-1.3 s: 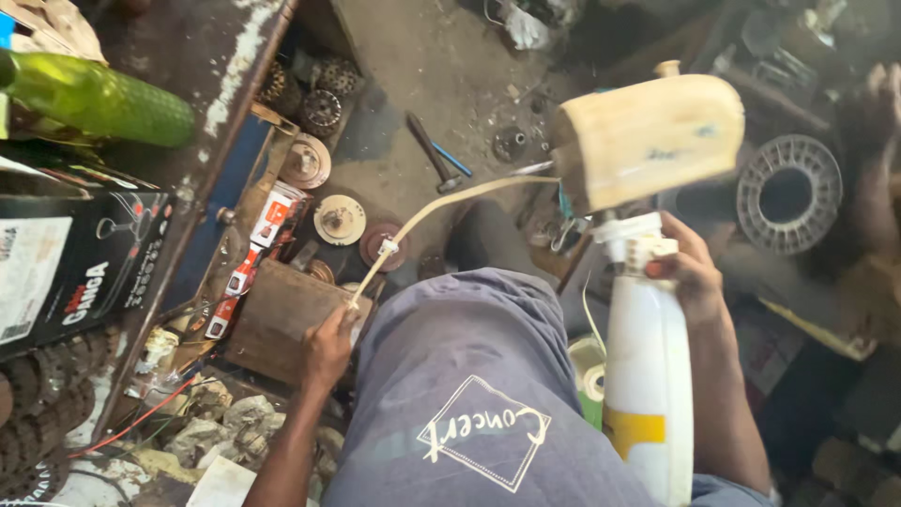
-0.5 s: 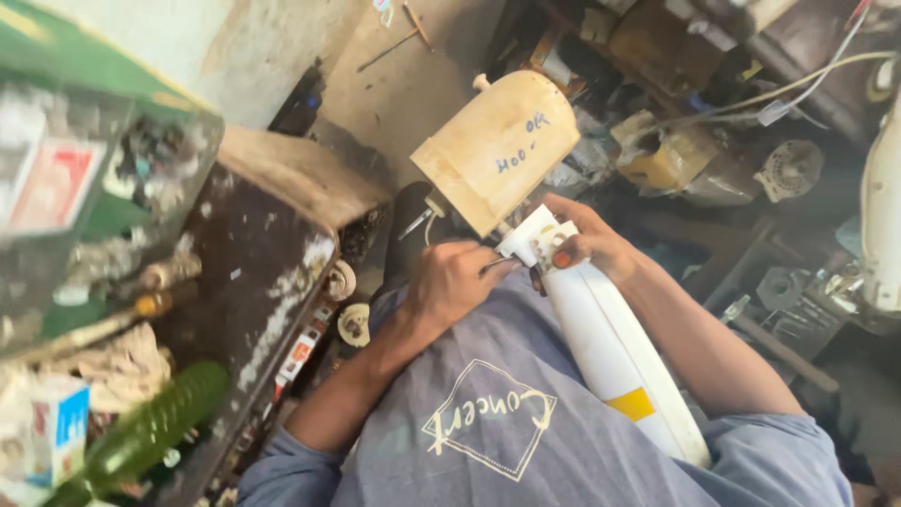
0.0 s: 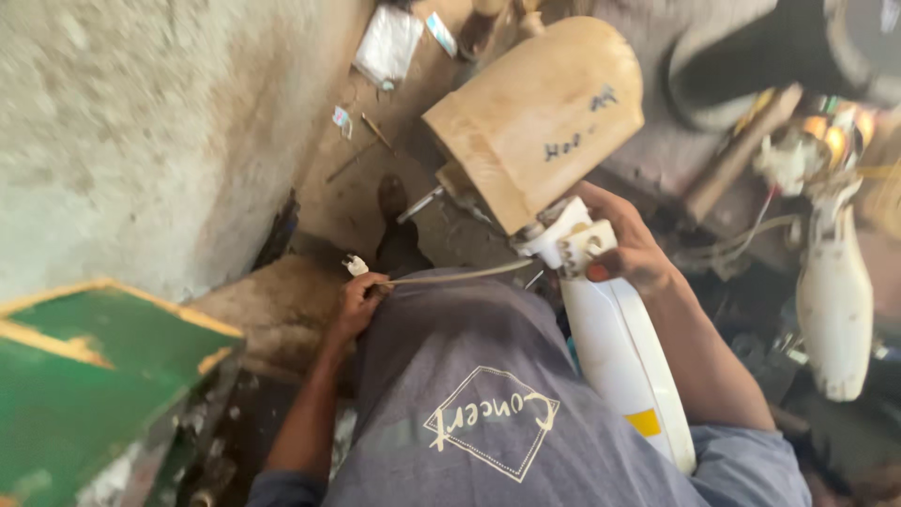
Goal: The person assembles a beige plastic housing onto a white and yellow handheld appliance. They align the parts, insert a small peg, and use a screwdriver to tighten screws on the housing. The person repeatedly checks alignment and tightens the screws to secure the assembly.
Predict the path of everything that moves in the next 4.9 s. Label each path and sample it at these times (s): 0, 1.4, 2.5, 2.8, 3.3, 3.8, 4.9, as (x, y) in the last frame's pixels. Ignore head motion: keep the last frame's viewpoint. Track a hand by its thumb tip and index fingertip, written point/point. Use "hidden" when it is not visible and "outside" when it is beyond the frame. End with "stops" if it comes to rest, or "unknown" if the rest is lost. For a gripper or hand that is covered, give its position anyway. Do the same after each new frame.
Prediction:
fan motor with beige housing and white-yellow stand: (563, 225) outside outside outside outside outside outside
power cord with white plug: (436, 277) (377, 108) (448, 70) (446, 68) (458, 74) (448, 83) (419, 51)
left hand: (392, 281)/(391, 275) (379, 171)/(397, 152) outside outside outside outside outside
right hand: (593, 272)/(540, 201) (852, 33)/outside (485, 103)/outside (483, 101)/outside (495, 112)/outside (483, 102)/outside (462, 67)/outside

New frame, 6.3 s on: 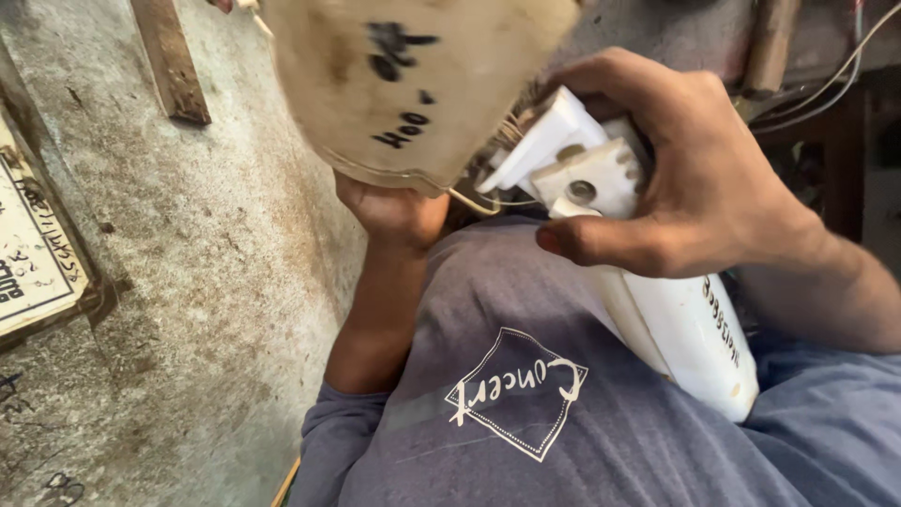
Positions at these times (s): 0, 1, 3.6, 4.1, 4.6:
fan motor with beige housing and white-yellow stand: (507, 120) (749, 125) outside outside outside
power cord with white plug: (472, 204) (390, 205) hidden hidden outside
left hand: (341, 141)/(373, 85) (314, 68)/(353, 27) unknown
right hand: (557, 232)/(548, 93) (721, 237)/(771, 122) outside outside outside

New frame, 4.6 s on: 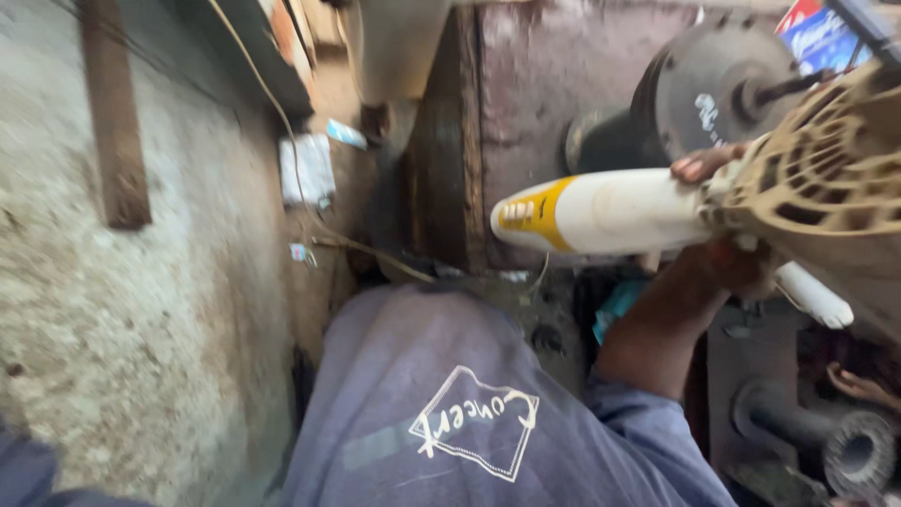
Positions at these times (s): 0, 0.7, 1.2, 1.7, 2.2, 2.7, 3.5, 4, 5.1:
fan motor with beige housing and white-yellow stand: (753, 197) (762, 210) (784, 211) (786, 210) (801, 213) (769, 219) (765, 211) (766, 212) (789, 211)
right hand: (767, 235)/(746, 154) (734, 240)/(750, 162) (757, 255)/(730, 170) (766, 252)/(741, 159) (783, 259)/(764, 164) (761, 225)/(736, 160) (745, 254)/(768, 163) (738, 236)/(755, 170) (743, 220)/(741, 160)

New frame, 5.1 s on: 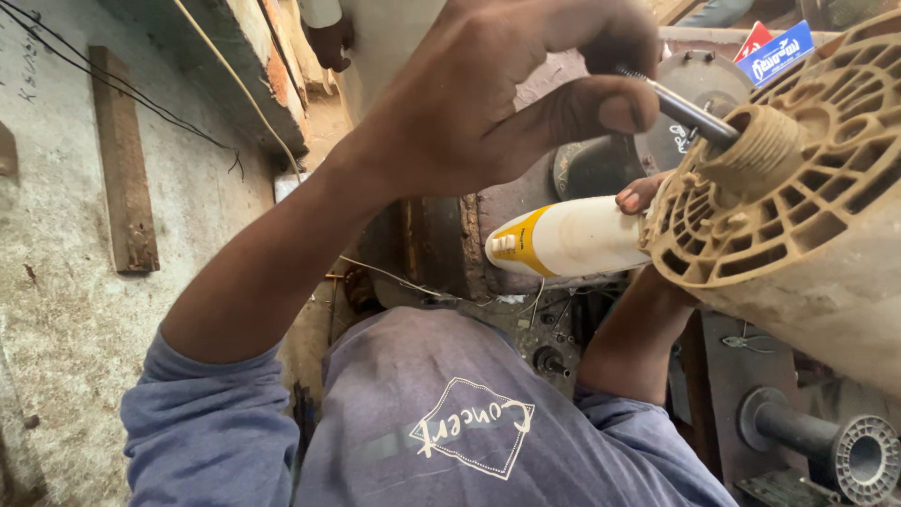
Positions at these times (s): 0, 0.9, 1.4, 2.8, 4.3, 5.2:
fan motor with beige housing and white-yellow stand: (732, 218) (730, 222) (719, 219) (711, 185) (691, 186) (660, 163)
left hand: (605, 123)/(618, 71) (617, 91)/(624, 80) (595, 79)/(609, 90) (475, 77)/(469, 79) (541, 138)/(582, 108) (418, 61)/(533, 4)
right hand: (697, 227)/(688, 171) (688, 235)/(677, 170) (695, 235)/(681, 166) (705, 241)/(684, 159) (610, 228)/(609, 183) (578, 217)/(571, 176)

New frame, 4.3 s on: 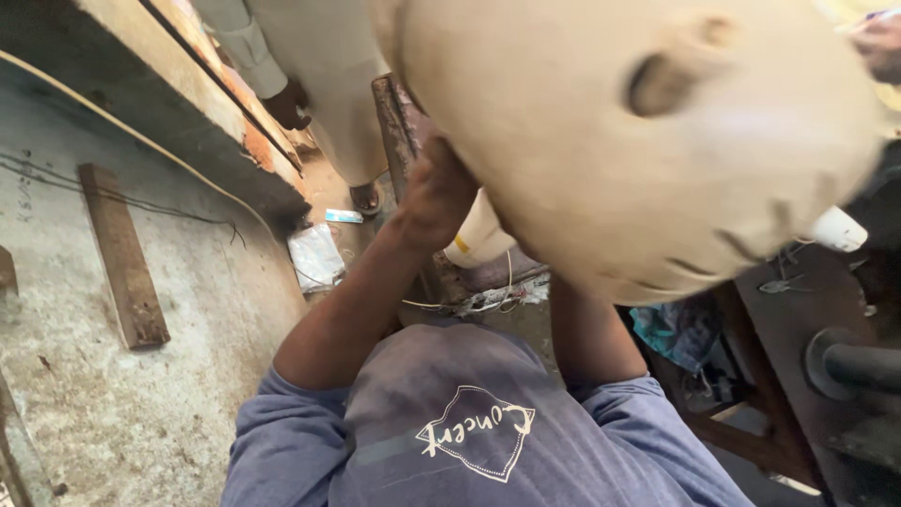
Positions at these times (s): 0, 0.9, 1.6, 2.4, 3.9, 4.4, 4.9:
fan motor with beige housing and white-yellow stand: (605, 155) (554, 143) (412, 161) (447, 157) (386, 292) (415, 296) (435, 306)
left hand: (444, 150)/(492, 109) (290, 118)/(378, 39) (158, 182)/(227, 26) (187, 169)/(238, 76) (339, 327)/(376, 226) (388, 294)/(429, 231) (423, 324)/(439, 236)
right hand: (537, 216)/(524, 173) (509, 212)/(493, 176) (463, 219)/(445, 187) (472, 206)/(454, 173) (448, 377)/(440, 329) (476, 358)/(484, 333) (489, 376)/(492, 361)

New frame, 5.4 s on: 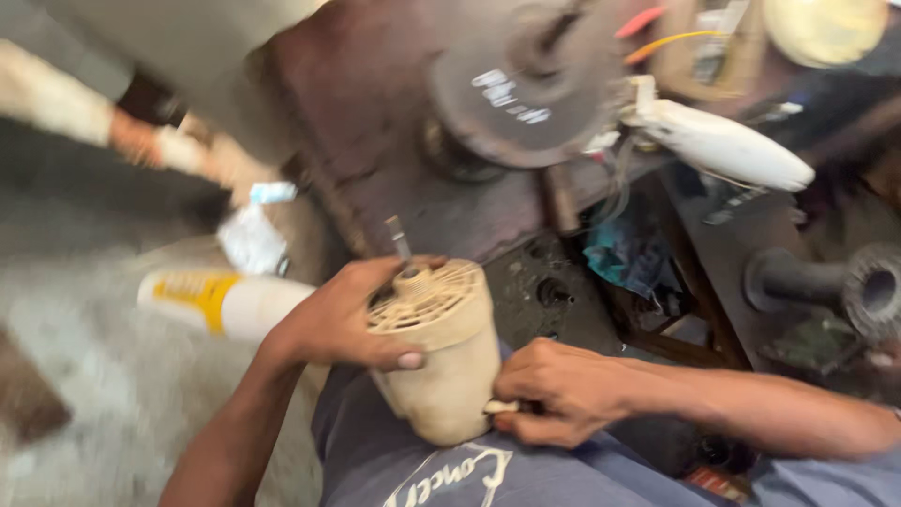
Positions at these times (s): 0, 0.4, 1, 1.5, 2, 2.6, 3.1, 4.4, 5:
fan motor with beige housing and white-yellow stand: (429, 345) (419, 308) (464, 302) (438, 313) (421, 311) (411, 296) (424, 311) (411, 335) (412, 340)
small yellow-handled screwdriver: hidden hidden hidden hidden hidden hidden hidden (548, 175) (528, 382)
left hand: (422, 362)/(444, 262) (390, 260)/(418, 236) (438, 268)/(481, 238) (376, 293)/(444, 241) (356, 306)/(429, 241) (350, 294)/(399, 247) (350, 313)/(403, 256) (343, 341)/(408, 265) (355, 340)/(405, 264)
right hand: (506, 424)/(531, 407) (467, 374)/(500, 360) (500, 385)/(513, 370) (465, 392)/(485, 367) (449, 393)/(468, 365) (503, 278)/(510, 263) (540, 150)/(539, 139) (576, 159)/(582, 153) (571, 391)/(542, 364)

